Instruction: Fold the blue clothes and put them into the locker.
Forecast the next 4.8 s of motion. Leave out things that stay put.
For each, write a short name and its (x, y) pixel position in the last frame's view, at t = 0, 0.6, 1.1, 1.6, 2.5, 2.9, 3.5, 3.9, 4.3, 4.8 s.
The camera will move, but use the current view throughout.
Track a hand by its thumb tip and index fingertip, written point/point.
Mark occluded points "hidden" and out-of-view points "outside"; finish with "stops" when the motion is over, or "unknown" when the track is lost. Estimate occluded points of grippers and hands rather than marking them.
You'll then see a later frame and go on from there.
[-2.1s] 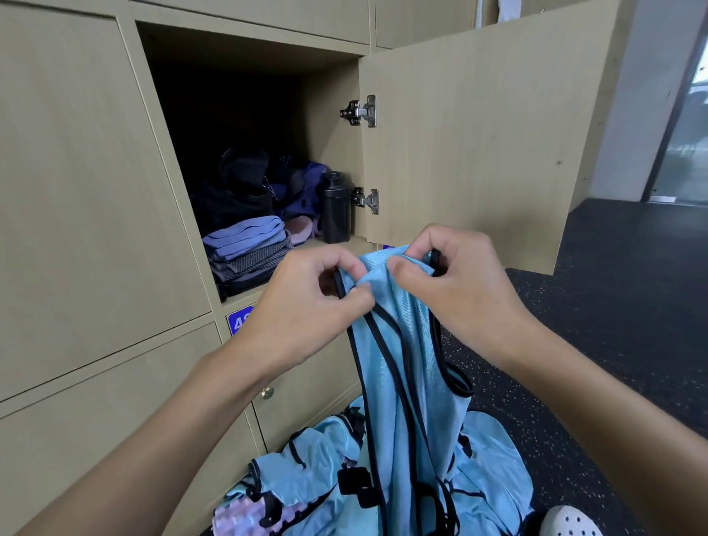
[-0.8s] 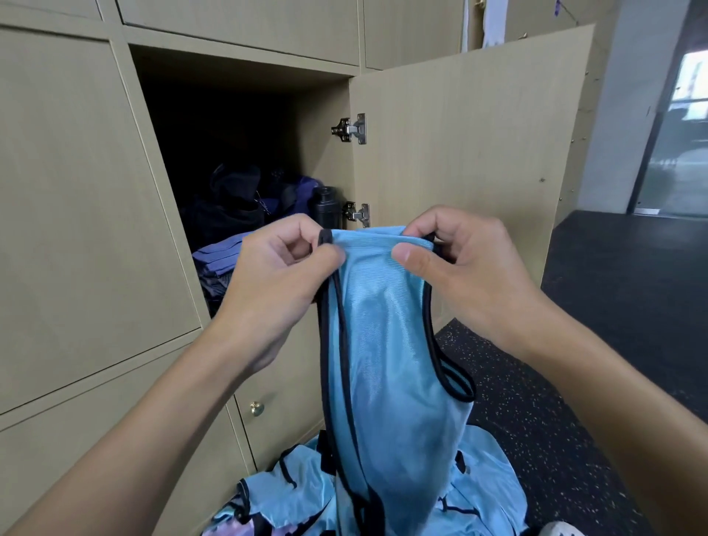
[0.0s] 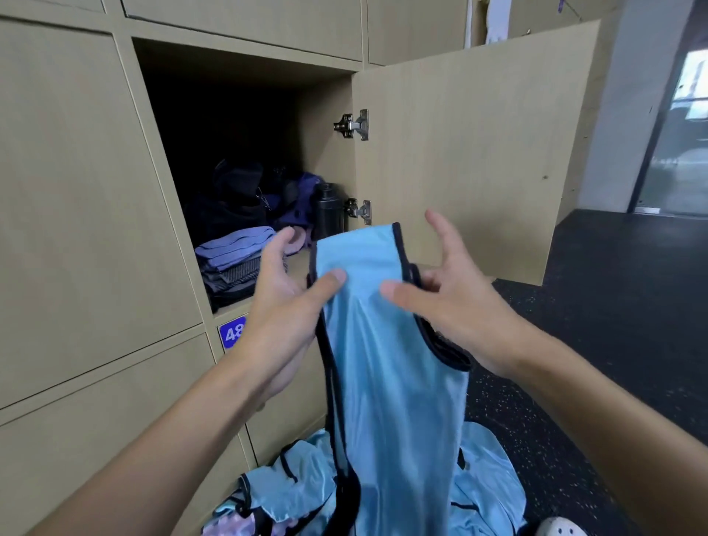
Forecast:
light blue vest with black trim: (393, 376) (411, 398) (410, 414) (404, 398) (411, 399) (404, 404) (376, 385) (401, 403) (386, 404) (383, 395)
left hand: (343, 272)/(308, 225) (401, 323)/(387, 293) (386, 324)/(332, 260) (402, 324)/(330, 258) (395, 340)/(332, 281) (395, 337)/(333, 278) (346, 312)/(341, 286) (337, 322)/(335, 289) (347, 336)/(348, 286) (327, 304)/(329, 295)
right hand: (384, 284)/(424, 207) (390, 285)/(417, 216) (407, 297)/(440, 226) (407, 287)/(448, 221) (401, 288)/(447, 220) (396, 295)/(437, 223) (424, 294)/(451, 244) (454, 272)/(469, 250) (428, 293)/(437, 272) (446, 287)/(446, 291)

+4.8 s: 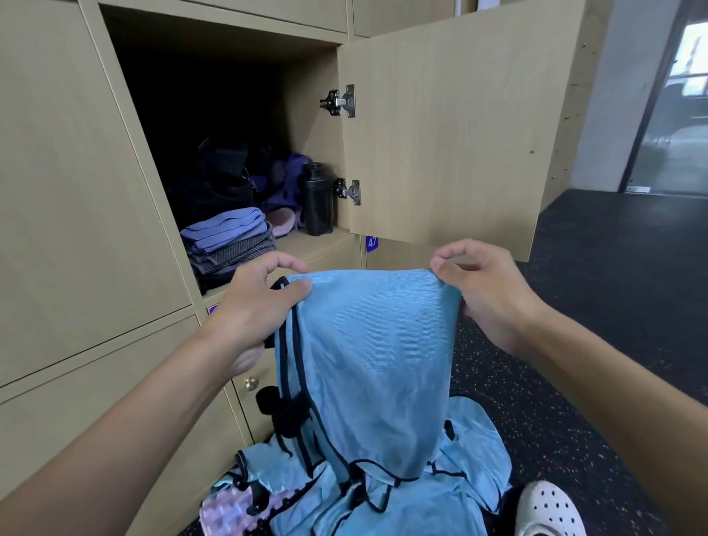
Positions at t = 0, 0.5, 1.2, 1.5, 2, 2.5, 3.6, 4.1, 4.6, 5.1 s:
light blue vest with black trim: (368, 367) (360, 368) (386, 373) (377, 358) (373, 396) (372, 385) (367, 351) (379, 340) (367, 305) (354, 286)
left hand: (312, 280)/(313, 270) (309, 310)/(304, 277) (322, 313)/(313, 313) (324, 287)/(303, 311) (337, 289)/(315, 322) (358, 308)/(364, 288) (330, 255)/(325, 258) (364, 315)/(363, 285) (351, 272)/(299, 225) (354, 293)/(328, 238)
right hand: (430, 261)/(429, 265) (425, 280)/(416, 267) (450, 256)/(448, 269) (444, 257)/(443, 272) (401, 296)/(385, 306) (394, 298)/(364, 260) (361, 312)/(366, 255) (374, 288)/(373, 255) (371, 290)/(398, 205) (356, 266)/(359, 208)

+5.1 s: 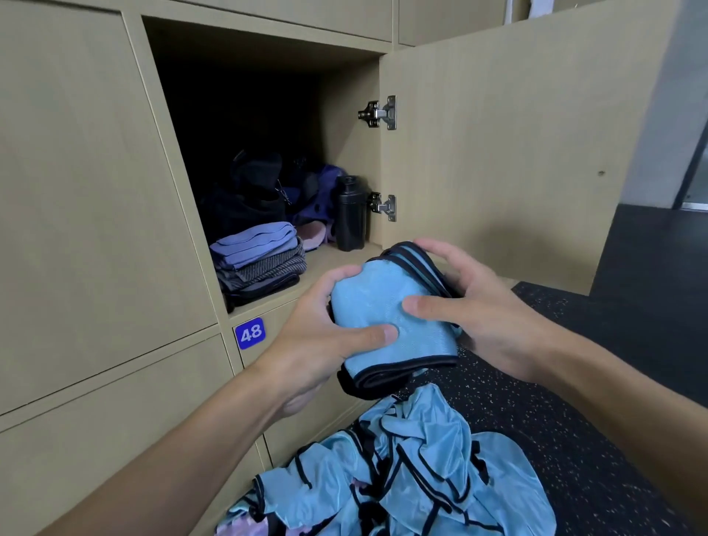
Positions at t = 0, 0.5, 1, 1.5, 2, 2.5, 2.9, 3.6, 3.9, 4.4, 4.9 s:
light blue vest with black trim: (392, 318) (364, 288) (345, 258) (336, 253) (318, 256) (317, 256) (319, 251) stops
left hand: (397, 337)/(368, 268) (359, 293)/(346, 259) (328, 246)/(329, 246) (321, 238)/(309, 231) (314, 262)/(308, 252) (310, 268)/(303, 260) (313, 255)/(307, 249) (385, 389)/(386, 384) (371, 442)/(372, 427) (331, 474)/(327, 452) (328, 476)/(324, 449)
right hand: (401, 307)/(405, 237) (373, 292)/(372, 271) (360, 245)/(367, 222) (350, 242)/(351, 229) (327, 247)/(334, 236) (325, 247)/(333, 235) (328, 254)/(337, 238) (423, 404)/(424, 399) (426, 470)/(428, 467) (347, 445)/(351, 432) (354, 440)/(352, 424)

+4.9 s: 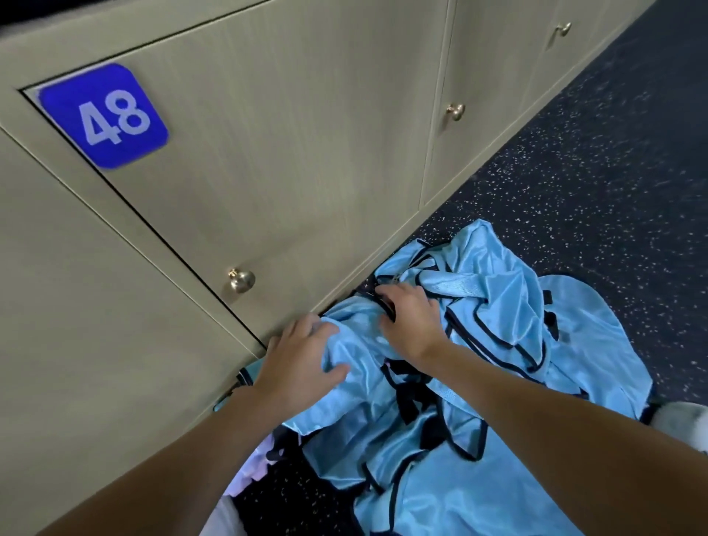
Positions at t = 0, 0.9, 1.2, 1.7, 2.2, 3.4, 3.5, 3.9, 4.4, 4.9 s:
light blue vest with black trim: (481, 298) (503, 326) (536, 322) outside hidden hidden hidden hidden hidden hidden
left hand: (350, 361)/(338, 325) (503, 321)/(495, 288) (512, 254)/(522, 249) outside unknown
right hand: (382, 310)/(376, 288) (535, 312)/(536, 330) (568, 262)/(564, 274) outside unknown

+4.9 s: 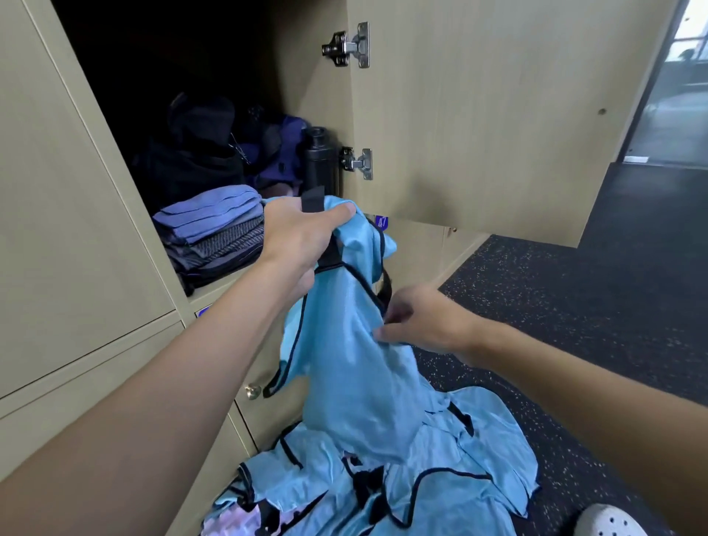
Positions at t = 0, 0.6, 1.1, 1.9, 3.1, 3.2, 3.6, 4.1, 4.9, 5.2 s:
light blue vest with black trim: (348, 337) (376, 363) (392, 362) (408, 381) (374, 347) (376, 345) (377, 366) (382, 363) (417, 389) (422, 361)
left hand: (357, 208)/(341, 218) (362, 266)/(339, 260) (370, 260)/(375, 258) (414, 309)/(398, 298) (329, 211)/(337, 228) (336, 206)/(331, 237) (362, 235)/(375, 238) (372, 262)/(362, 243) (439, 290)/(413, 257) (384, 246)/(398, 248)
right hand: (374, 335)/(385, 334) (388, 263)/(385, 270) (381, 256)/(390, 255) (408, 228)/(410, 249) (414, 230)/(412, 252) (417, 229)/(417, 246) (407, 244)/(406, 229) (421, 247)/(409, 215) (427, 225)/(421, 233) (447, 199)/(433, 213)

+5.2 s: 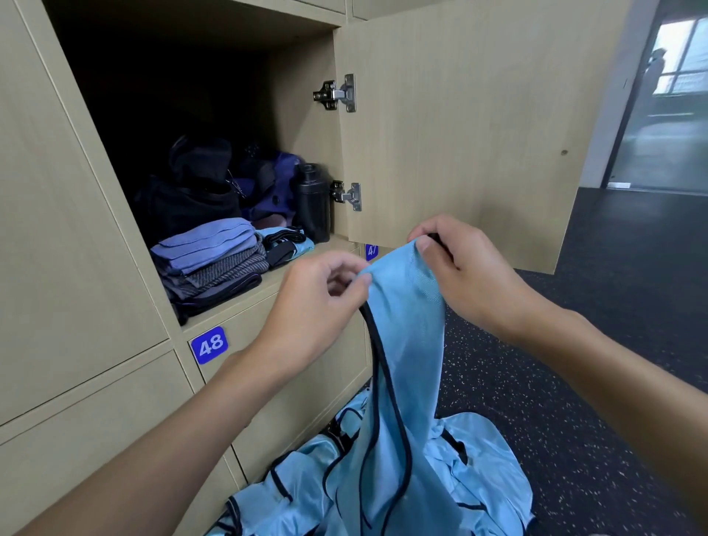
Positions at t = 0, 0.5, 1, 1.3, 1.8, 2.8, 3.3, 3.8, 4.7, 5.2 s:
light blue vest with black trim: (400, 387) (417, 377) (393, 395) (395, 400) (404, 382) (393, 409) (409, 377) (397, 392) (390, 397) (377, 401)
left hand: (365, 278)/(376, 280) (368, 273)/(371, 269) (375, 278)/(381, 278) (388, 280)/(389, 280) (379, 346)/(389, 339) (377, 312)/(370, 292) (372, 371)/(377, 332) (386, 324)/(373, 280) (365, 320)/(358, 289) (365, 298)/(354, 277)
right hand: (421, 235)/(409, 248) (417, 229)/(414, 244) (390, 268)/(392, 264) (387, 265)/(382, 260) (448, 217)/(445, 231) (388, 321)/(395, 339) (431, 264)/(429, 288) (391, 316)/(401, 335) (391, 286)/(398, 313) (373, 298)/(374, 318)

